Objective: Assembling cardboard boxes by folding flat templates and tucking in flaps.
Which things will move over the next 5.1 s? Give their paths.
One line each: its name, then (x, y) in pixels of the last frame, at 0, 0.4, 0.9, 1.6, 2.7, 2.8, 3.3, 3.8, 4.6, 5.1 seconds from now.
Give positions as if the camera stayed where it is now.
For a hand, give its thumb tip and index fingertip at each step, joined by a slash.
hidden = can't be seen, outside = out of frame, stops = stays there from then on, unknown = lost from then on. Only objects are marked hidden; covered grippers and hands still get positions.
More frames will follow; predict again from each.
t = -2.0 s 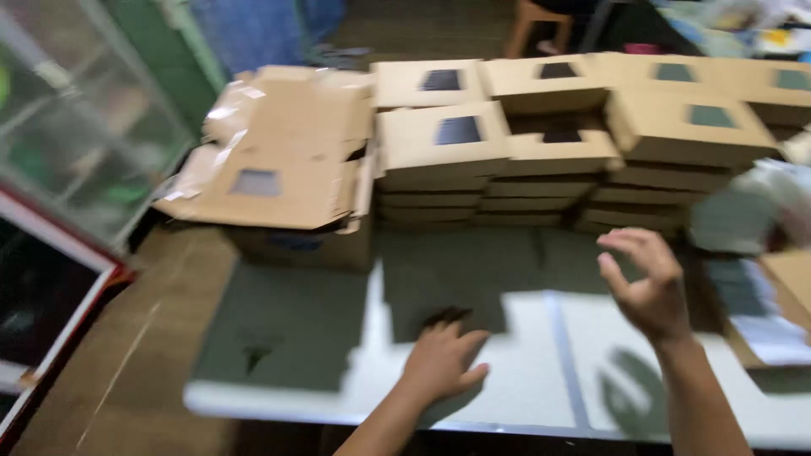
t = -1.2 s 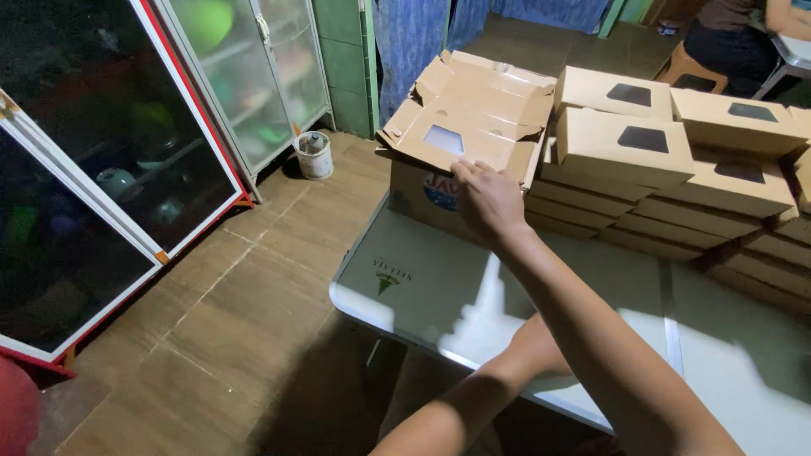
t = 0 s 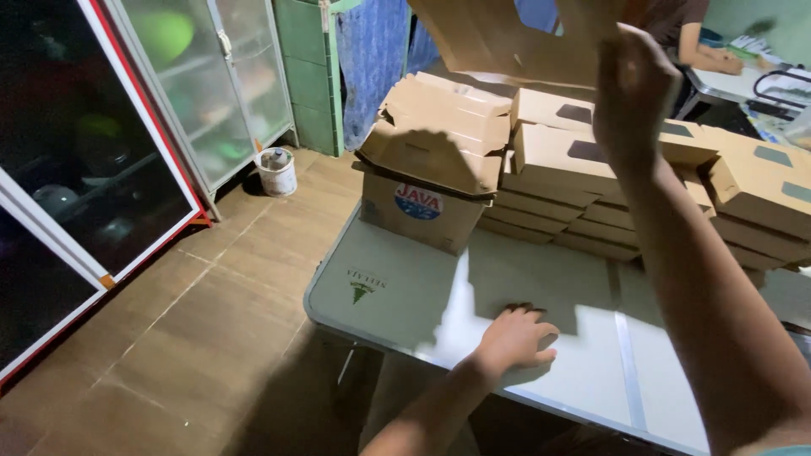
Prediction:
brown cardboard box template with window: (501, 35) (617, 231) (614, 391) (572, 327) (604, 335) (607, 333) (592, 332) stops
left hand: (555, 353)/(555, 336) (552, 337)/(557, 316) (518, 300)/(526, 283) (530, 401)/(557, 387) (545, 374)/(529, 378) (553, 365)/(528, 375) (539, 359)/(554, 334) (559, 371)/(578, 374) (547, 410)/(554, 374) (546, 413)/(556, 373)
right hand: (607, 36)/(596, 36) (749, 211)/(752, 198) (671, 322)/(667, 310) (728, 338)/(718, 322) (648, 417)/(647, 421) (649, 410)/(650, 421) (633, 393)/(642, 377) (590, 400)/(609, 390) (600, 440)/(604, 390) (606, 436)/(606, 390)

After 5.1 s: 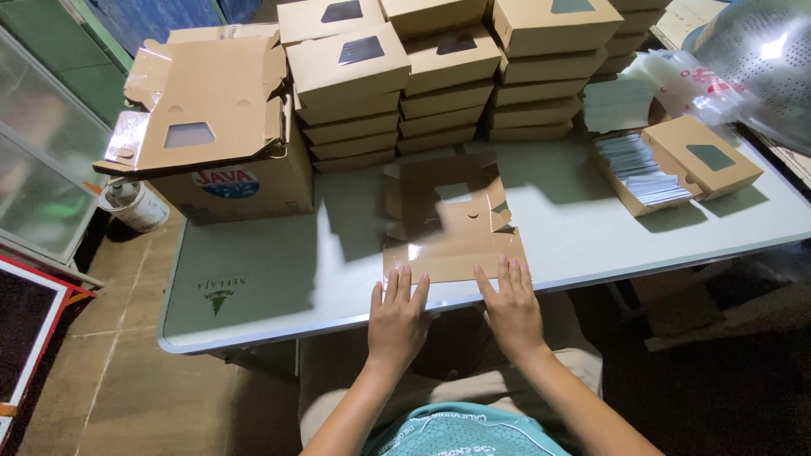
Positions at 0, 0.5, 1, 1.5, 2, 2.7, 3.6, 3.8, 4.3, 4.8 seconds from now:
brown cardboard box template with window: (450, 222) (444, 226) (443, 225) (442, 227) (442, 227) (437, 225) stops
left hand: (434, 315)/(428, 278) (434, 286)/(425, 257) (443, 274)/(435, 285) (447, 281)/(451, 267) (445, 278)/(452, 266) (445, 278)/(453, 264) (461, 268)/(462, 250) (461, 271)/(462, 251) stops
right hand: (495, 304)/(477, 267) (466, 315)/(479, 270) (517, 278)/(513, 274) (488, 288)/(501, 256) (485, 299)/(489, 277) (455, 285)/(468, 247) (478, 237)/(490, 223) (467, 229)/(476, 220) (472, 219)/(465, 216) (495, 210)/(505, 189)

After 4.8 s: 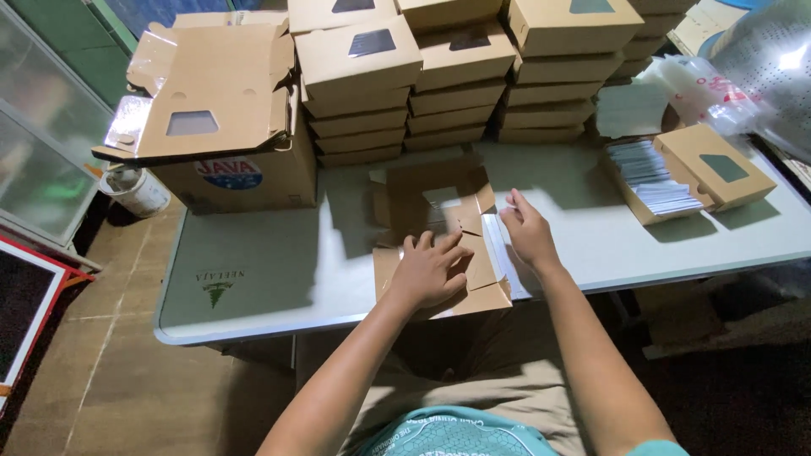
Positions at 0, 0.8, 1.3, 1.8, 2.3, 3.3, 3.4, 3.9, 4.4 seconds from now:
brown cardboard box template with window: (440, 231) (439, 235) (440, 233) (439, 235) (438, 238) (453, 256) stops
left hand: (463, 279)/(464, 258) (463, 286)/(466, 263) (462, 287)/(466, 264) (463, 289)/(468, 267) (463, 289)/(468, 267) (489, 305)/(477, 288) (478, 289)/(488, 278) (421, 197)/(408, 192) (416, 206)/(423, 193)
right hand: (502, 213)/(513, 192) (478, 209)/(476, 205) (484, 219)/(480, 210) (472, 200)/(504, 161) (464, 190)/(478, 191) (446, 232)/(446, 221) (448, 233)/(446, 222) (450, 241)/(447, 222) (451, 242)/(448, 224)

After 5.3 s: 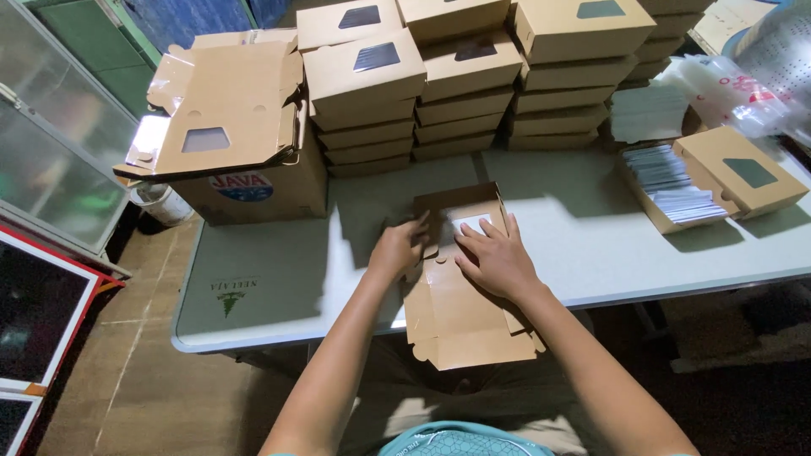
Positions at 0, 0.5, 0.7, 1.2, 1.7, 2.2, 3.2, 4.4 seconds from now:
brown cardboard box template with window: (464, 275) (463, 276) (465, 276) (467, 278) (465, 278) (467, 279) (464, 253) (454, 250)
left hand: (426, 245)/(428, 222) (417, 249)/(426, 221) (415, 265)/(408, 219) (432, 283)/(434, 279) (423, 295)/(429, 261) (431, 319)/(431, 276) (416, 310)/(400, 283) (439, 333)/(445, 314)
right hand: (455, 255)/(455, 238) (455, 255)/(455, 239) (455, 255)/(455, 241) (454, 255)/(455, 240) (452, 255)/(454, 242) (452, 257)/(454, 242) (454, 232)/(454, 215) (448, 234)/(451, 217)

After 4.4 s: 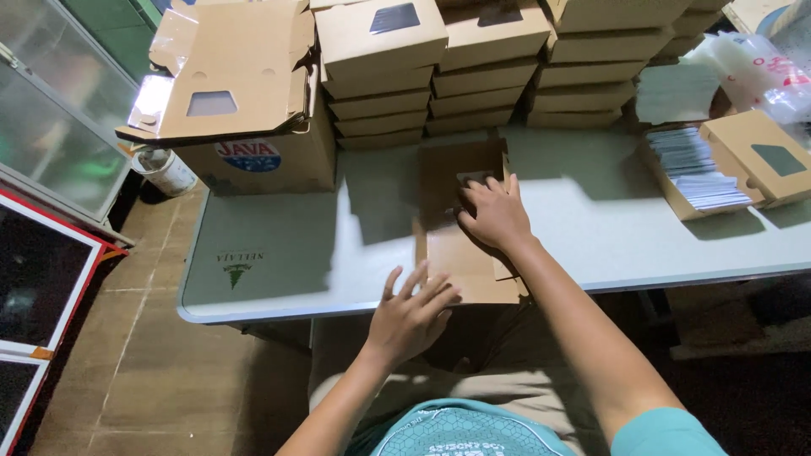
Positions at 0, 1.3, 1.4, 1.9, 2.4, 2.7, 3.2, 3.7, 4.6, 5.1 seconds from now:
left hand: (449, 311)/(456, 292) (462, 261)/(473, 190) (481, 234)/(468, 202) (457, 208)/(450, 147) (452, 205)/(446, 141) (448, 200)/(443, 172) (445, 200)/(440, 177) (447, 206)/(448, 206) (460, 261)/(457, 266) (468, 254)/(458, 246)
right hand: (460, 212)/(463, 195) (490, 178)/(489, 165) (491, 168)/(487, 157) (531, 177)/(504, 163) (532, 171)/(511, 162) (506, 178)/(507, 176) (463, 186)/(473, 180) (493, 168)/(496, 168) (449, 234)/(465, 204) (436, 208)/(455, 216)

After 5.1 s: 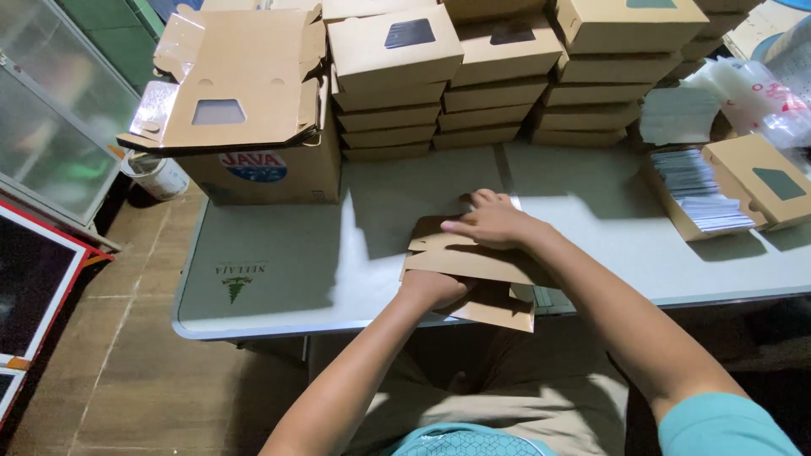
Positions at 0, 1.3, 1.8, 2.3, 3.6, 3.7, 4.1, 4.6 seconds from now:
brown cardboard box template with window: (471, 260) (483, 234) (488, 236) (484, 229) (482, 227) (481, 223) (497, 217) (495, 222)
left hand: (479, 275)/(467, 265) (480, 253)/(468, 221) (466, 254)/(460, 247) (444, 279)/(458, 250) (432, 288)/(447, 270) (433, 284)/(452, 261) (450, 222)/(467, 172) (473, 249)/(468, 187)
right hand: (444, 224)/(461, 232) (512, 259)/(509, 227) (509, 332)/(516, 278) (524, 284)/(527, 279) (474, 253)/(478, 247) (477, 234)/(486, 252) (502, 198)/(492, 210) (518, 191)/(511, 195)

